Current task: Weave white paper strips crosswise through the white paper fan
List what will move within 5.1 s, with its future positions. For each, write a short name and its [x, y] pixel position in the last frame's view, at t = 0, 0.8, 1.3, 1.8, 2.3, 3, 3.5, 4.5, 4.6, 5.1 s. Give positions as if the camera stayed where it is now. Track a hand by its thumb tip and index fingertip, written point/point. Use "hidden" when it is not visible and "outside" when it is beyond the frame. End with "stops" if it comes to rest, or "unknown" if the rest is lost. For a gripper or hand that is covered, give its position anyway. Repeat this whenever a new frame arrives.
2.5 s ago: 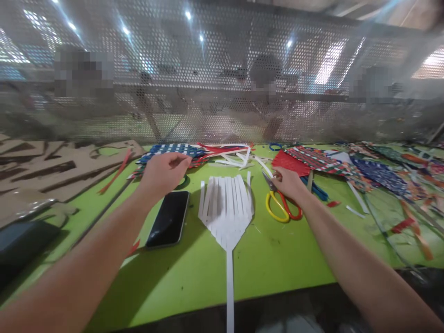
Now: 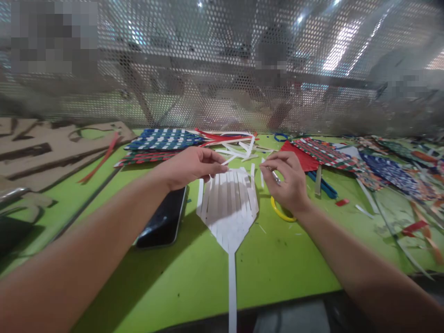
long white paper strip: [262, 173] [253, 168] [256, 171] [269, 164] [276, 167] [281, 183] [287, 185] [278, 185] [277, 186] [283, 188]
left hand: [231, 171]/[226, 168] [220, 174]/[217, 169] [231, 168]/[226, 169] [251, 178]/[237, 180] [251, 173]/[240, 174] [248, 197]/[246, 192] [253, 259]/[254, 217] stops
right hand: [265, 170]/[262, 169] [252, 178]/[254, 173] [253, 177]/[249, 171] [267, 167]/[266, 165] [264, 169]/[260, 166] [269, 194]/[272, 192] [279, 199]/[283, 199] [271, 202]/[269, 200] stops

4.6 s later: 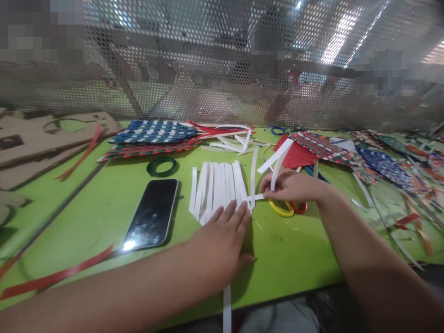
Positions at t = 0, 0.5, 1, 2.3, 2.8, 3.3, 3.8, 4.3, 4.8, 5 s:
white paper fan: [223, 201] [223, 200] [223, 200] [223, 200] [226, 213] stops
long white paper strip: [274, 180] [280, 182] [270, 160] [277, 210] [281, 219] [282, 220] [283, 221] [284, 223] stops
left hand: [252, 256]/[251, 214] [249, 256]/[249, 213] [250, 257]/[249, 213] [250, 257]/[249, 213] [240, 193]/[241, 191] [244, 193]/[246, 186] stops
right hand: [267, 198]/[263, 197] [268, 194]/[264, 195] [278, 168]/[268, 167] [251, 195]/[247, 196] [254, 199]/[245, 203] [254, 200]/[247, 206] [254, 200]/[245, 206] [255, 200]/[246, 204] stops

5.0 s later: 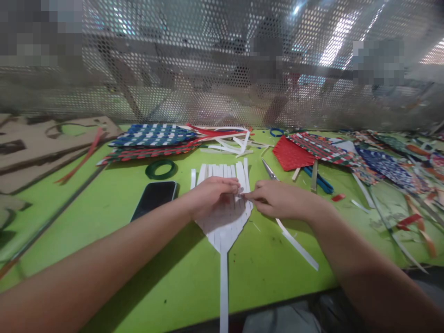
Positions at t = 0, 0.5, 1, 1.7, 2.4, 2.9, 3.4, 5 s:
white paper fan: [223, 214] [222, 214] [222, 214] [221, 214] [220, 214] [220, 214] [220, 215] [213, 214]
long white paper strip: [282, 228] [281, 226] [271, 203] [246, 200] [242, 202] [242, 202] [241, 202] [231, 202]
left hand: [240, 192]/[245, 190] [241, 194]/[247, 193] [239, 194]/[245, 192] [235, 195]/[239, 193] [241, 186]/[235, 190] [231, 200]/[232, 196] [229, 204]/[234, 203] unknown
right hand: [256, 203]/[245, 206] [254, 205]/[248, 207] [252, 200]/[250, 196] [247, 205]/[246, 203] [245, 204]/[236, 204] [243, 203]/[236, 203] [243, 202]/[238, 199] [240, 214]/[232, 219]

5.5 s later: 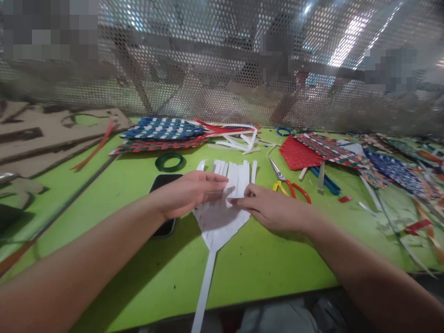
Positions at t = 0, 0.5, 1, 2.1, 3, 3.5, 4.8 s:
long white paper strip: [236, 198] [235, 197] [233, 199] [234, 200] [236, 200] [235, 200] [224, 198]
left hand: [230, 186]/[231, 184] [226, 193]/[227, 188] [221, 201]/[229, 203] [217, 197]/[220, 197] [215, 203]/[221, 202] [217, 201]/[219, 206] [208, 197]/[206, 202]
right hand: [246, 208]/[228, 207] [247, 208]/[227, 204] [244, 204]/[230, 204] [240, 205]/[235, 205] [241, 204]/[241, 205] [242, 204]/[240, 206] [234, 213]/[229, 207]

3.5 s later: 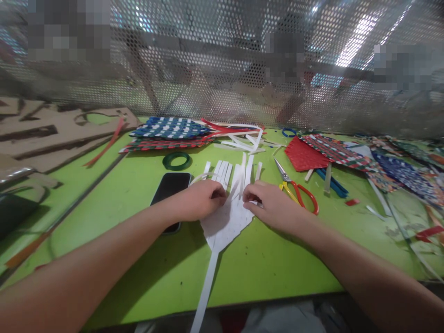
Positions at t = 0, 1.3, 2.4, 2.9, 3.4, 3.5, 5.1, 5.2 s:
white paper fan: [225, 210] [217, 210] stops
long white paper strip: [241, 200] [229, 197] [220, 194] [221, 194] [222, 195] [222, 195] [219, 193] [219, 193]
left hand: [223, 201]/[224, 205] [214, 196]/[211, 201] [219, 189]/[208, 200] [222, 187]/[209, 202] [225, 192]/[212, 210] [225, 191]/[213, 206] [223, 188]/[209, 205] [223, 188]/[209, 204]
right hand: [247, 204]/[246, 205] [240, 213]/[234, 206] [226, 208]/[224, 202] [227, 208]/[225, 203] [228, 209]/[225, 204] [228, 209]/[225, 204] stops

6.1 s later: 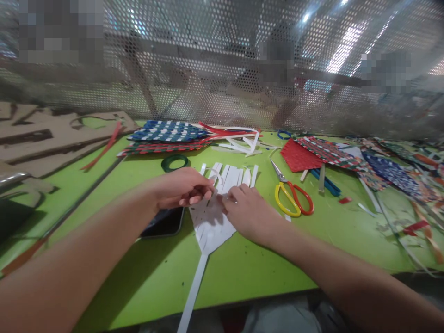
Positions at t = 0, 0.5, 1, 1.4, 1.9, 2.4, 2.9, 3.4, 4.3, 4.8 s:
left hand: [220, 184]/[210, 197] [218, 185]/[209, 196] [215, 187]/[208, 202] [218, 186]/[213, 202] [217, 194]/[214, 201] [219, 197]/[212, 198] [210, 201]/[215, 199] [199, 194]/[201, 195] [211, 184]/[208, 180] [207, 183]/[202, 182]

